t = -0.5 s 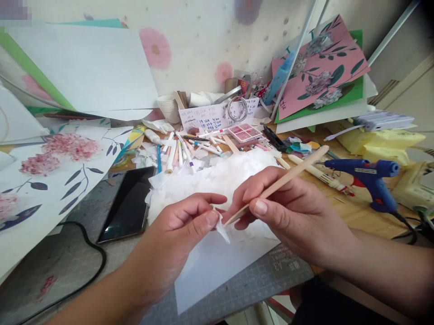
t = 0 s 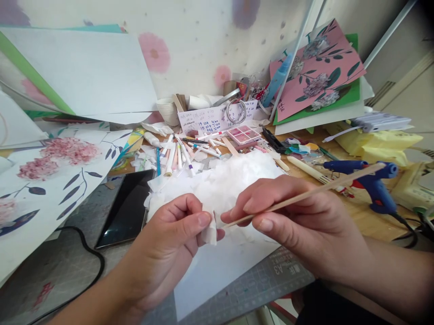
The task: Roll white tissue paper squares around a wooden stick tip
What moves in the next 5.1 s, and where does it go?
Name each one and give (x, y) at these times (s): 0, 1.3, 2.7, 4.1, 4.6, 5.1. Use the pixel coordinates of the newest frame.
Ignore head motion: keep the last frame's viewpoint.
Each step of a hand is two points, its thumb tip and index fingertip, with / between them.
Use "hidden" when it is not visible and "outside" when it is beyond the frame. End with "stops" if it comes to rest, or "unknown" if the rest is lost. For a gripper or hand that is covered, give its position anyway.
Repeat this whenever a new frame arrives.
thin wooden stick: (302, 196) (321, 212) (316, 201) (286, 192) stops
small white tissue paper square: (210, 230) (212, 235) (221, 232) (228, 234) stops
left hand: (217, 215)/(201, 225) (220, 218)/(212, 224) (224, 221)/(214, 218) (225, 234)/(219, 239) stops
right hand: (251, 231)/(248, 224) (251, 239)/(263, 240) (246, 231)/(260, 232) (238, 222)/(253, 226) (244, 220)/(253, 215) (241, 221)/(253, 219)

